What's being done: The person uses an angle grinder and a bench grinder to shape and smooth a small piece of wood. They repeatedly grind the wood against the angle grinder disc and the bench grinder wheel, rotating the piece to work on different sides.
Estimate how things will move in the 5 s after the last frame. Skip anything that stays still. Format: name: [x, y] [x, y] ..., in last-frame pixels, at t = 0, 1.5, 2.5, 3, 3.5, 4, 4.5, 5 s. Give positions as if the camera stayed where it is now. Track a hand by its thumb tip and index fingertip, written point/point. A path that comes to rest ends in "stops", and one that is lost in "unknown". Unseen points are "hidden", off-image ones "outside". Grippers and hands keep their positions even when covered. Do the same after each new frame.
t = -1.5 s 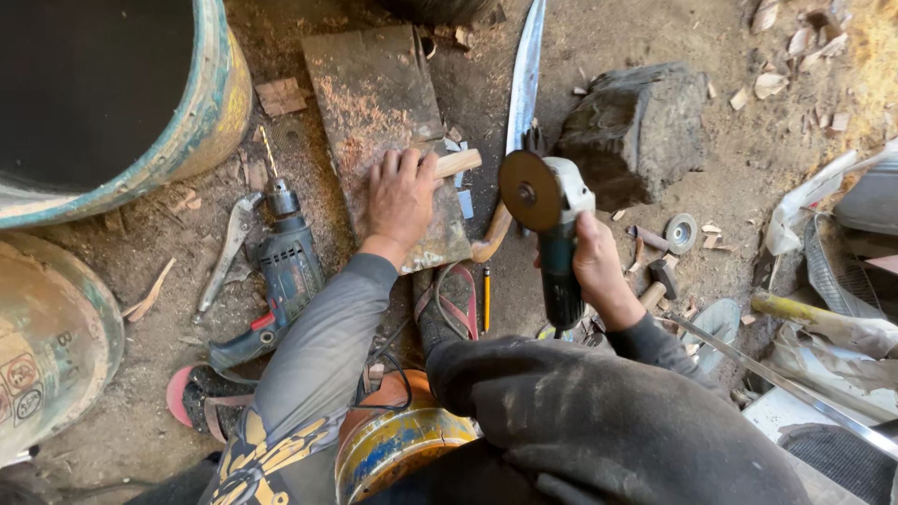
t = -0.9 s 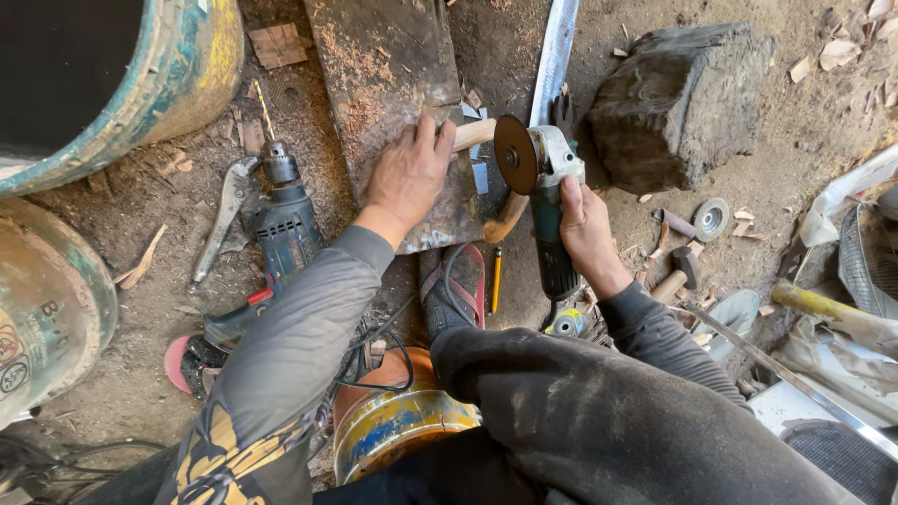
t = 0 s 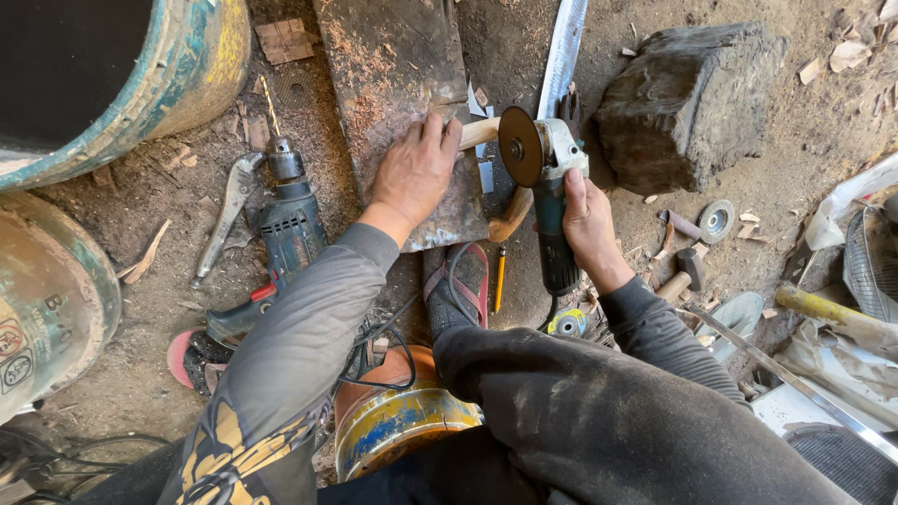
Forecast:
angle grinder: [553, 195] [548, 177] [550, 190] [549, 185] stops
right hand: [575, 170]/[551, 189] [567, 152]/[544, 170] [568, 159]/[545, 182] [567, 154]/[542, 176] stops

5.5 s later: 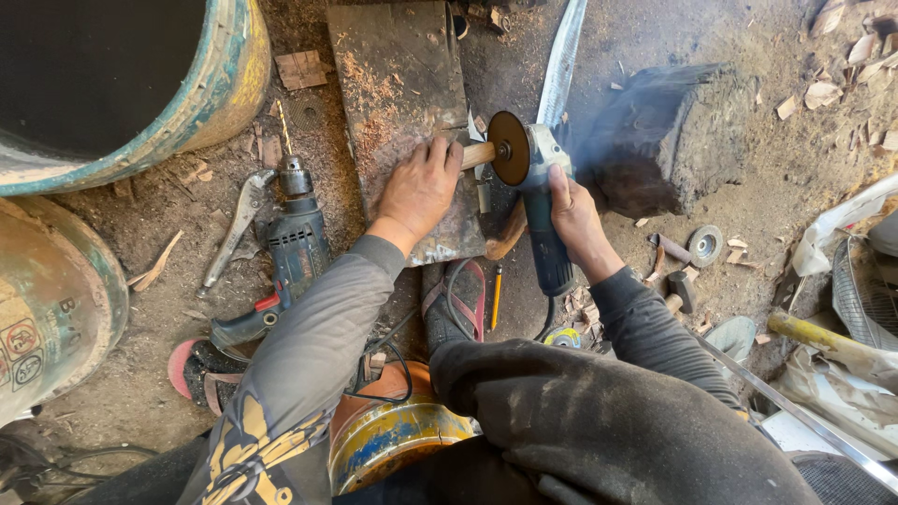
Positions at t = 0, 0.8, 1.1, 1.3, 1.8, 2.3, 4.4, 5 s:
angle grinder: [542, 198] [542, 215] [542, 207] [540, 206] [536, 216] [538, 204] hidden hidden
small curved wooden handle piece: [462, 157] [463, 157] [462, 158] [461, 157] [460, 158] [458, 156] outside [58, 475]
left hand: [444, 170]/[450, 143] [448, 170]/[454, 145] [446, 170]/[451, 145] [446, 171]/[452, 145] [451, 173]/[455, 149] [442, 171]/[451, 144] outside outside/[27, 394]
right hand: [557, 168]/[536, 192] [555, 183]/[538, 206] [554, 174]/[536, 194] [554, 175]/[537, 196] [545, 186]/[537, 207] [548, 175]/[531, 195] unknown

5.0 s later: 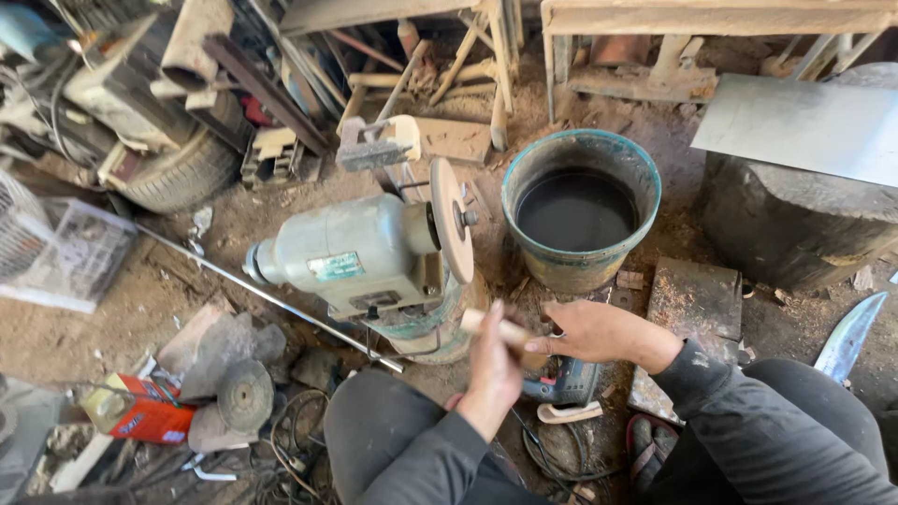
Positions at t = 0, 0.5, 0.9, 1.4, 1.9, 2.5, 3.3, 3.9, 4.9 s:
small curved wooden handle piece: [501, 331] [530, 258] [523, 252] [540, 244] [550, 261] [514, 260] [505, 255] [503, 252] [519, 278]
left hand: [494, 306]/[505, 309] [520, 240]/[531, 247] [519, 237]/[526, 246] [538, 242]/[556, 247] [556, 301]/[544, 303] [521, 290]/[524, 293] [513, 276]/[515, 278] [508, 272]/[512, 274] [527, 310]/[531, 311]
right hand: [530, 342]/[552, 318] [533, 258]/[537, 245] [525, 252]/[529, 241] [564, 238]/[551, 249] [569, 267]/[552, 263] [519, 225]/[513, 218] [511, 220]/[515, 244] [509, 215]/[509, 239] [526, 251]/[524, 263]

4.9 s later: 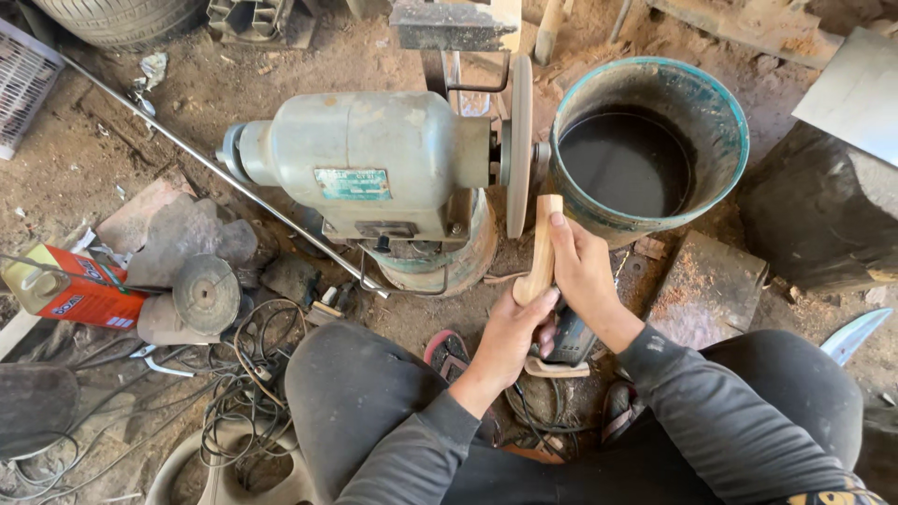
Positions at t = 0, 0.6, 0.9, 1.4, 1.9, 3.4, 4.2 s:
small curved wooden handle piece: [542, 251] [527, 211] [522, 211] [522, 246] [559, 284] [521, 208] [522, 258]
left hand: [550, 297]/[551, 292] [539, 238]/[537, 247] [529, 242]/[528, 252] [522, 285]/[533, 285] [558, 332]/[531, 321] [529, 228]/[537, 246] [524, 297]/[539, 307]
right hand: [558, 220]/[547, 229] [541, 167]/[536, 191] [534, 170]/[535, 201] [529, 214]/[536, 241] [593, 262]/[552, 269] [532, 167]/[536, 194] [527, 242]/[541, 261]

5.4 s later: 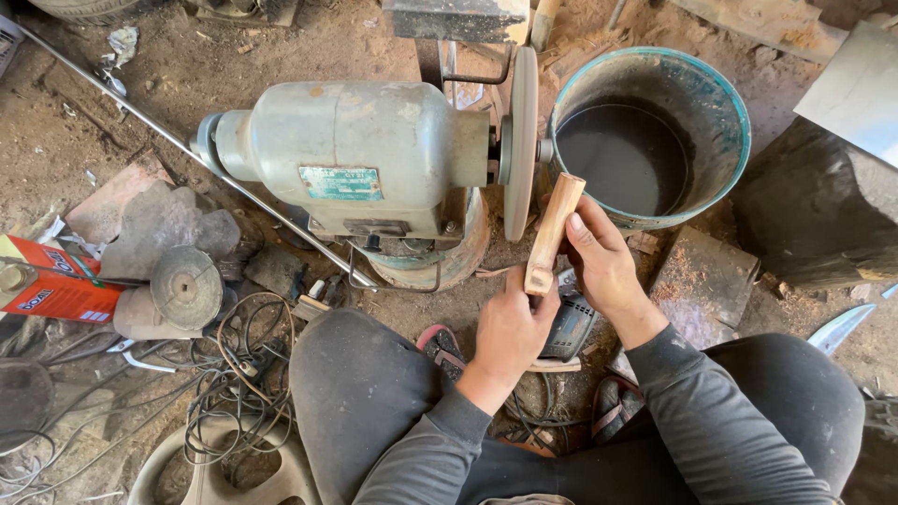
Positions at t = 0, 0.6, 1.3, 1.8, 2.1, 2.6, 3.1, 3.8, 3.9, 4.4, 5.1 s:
small curved wooden handle piece: [553, 233] [545, 200] [531, 203] [530, 222] [547, 262] [533, 206] [530, 224] [534, 217] [532, 218] [528, 228] [555, 232]
left hand: [553, 283]/[534, 278] [550, 241]/[546, 245] [540, 234]/[538, 260] [528, 261]/[535, 296] [553, 303]/[550, 324] [547, 250]/[542, 267] [532, 268]/[534, 303] [552, 258]/[529, 275] [552, 258]/[533, 274] [530, 268]/[531, 300] [570, 277]/[556, 277]
right hand: [575, 218]/[558, 193] [559, 185]/[549, 176] [541, 177]/[543, 181] [539, 203]/[548, 208] [559, 240]/[555, 239] [549, 174]/[547, 189] [542, 197]/[554, 209] [551, 187]/[554, 210] [548, 186]/[554, 209] [540, 195]/[554, 215] [557, 218]/[559, 201]

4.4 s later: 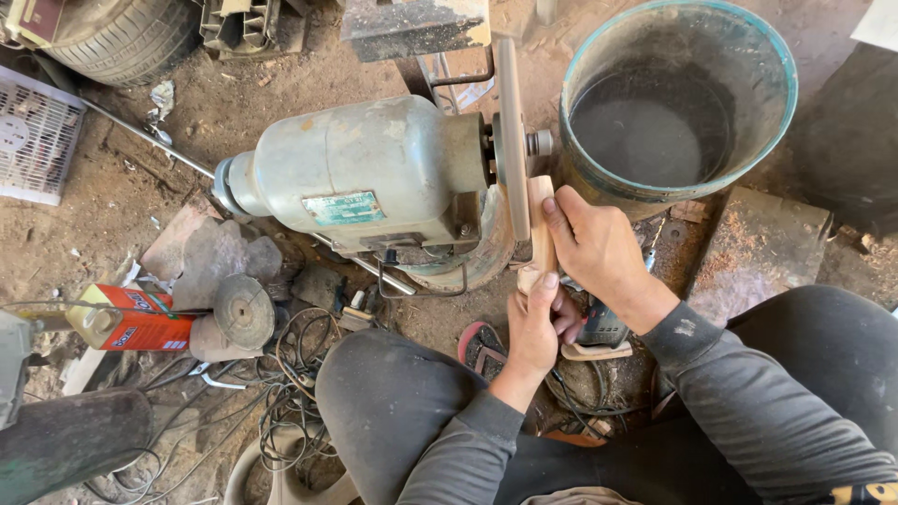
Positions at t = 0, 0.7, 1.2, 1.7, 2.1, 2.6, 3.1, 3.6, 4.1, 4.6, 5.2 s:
small curved wooden handle piece: [540, 236] [570, 236] [559, 237] [549, 207] [572, 272] [596, 285] [566, 241] [558, 215] [570, 260] [573, 227] [609, 269]
left hand: [548, 275]/[553, 307] [590, 282]/[578, 280] [588, 267]/[604, 296] [563, 234]/[570, 265] [613, 301]/[616, 309] [638, 332]/[608, 306] [606, 278]/[600, 270] [594, 250]/[594, 256] [610, 296]/[609, 294] [607, 270]/[591, 264] [604, 278]/[571, 228]
right hand: [548, 202]/[567, 220] [569, 223]/[572, 202] [549, 197]/[555, 200] [547, 153]/[551, 163] [570, 228]/[563, 221] [597, 248]/[595, 226] [564, 191]/[577, 214] [560, 156]/[571, 183] [567, 211]/[579, 232] [580, 185]/[575, 201] [634, 268]/[622, 262]

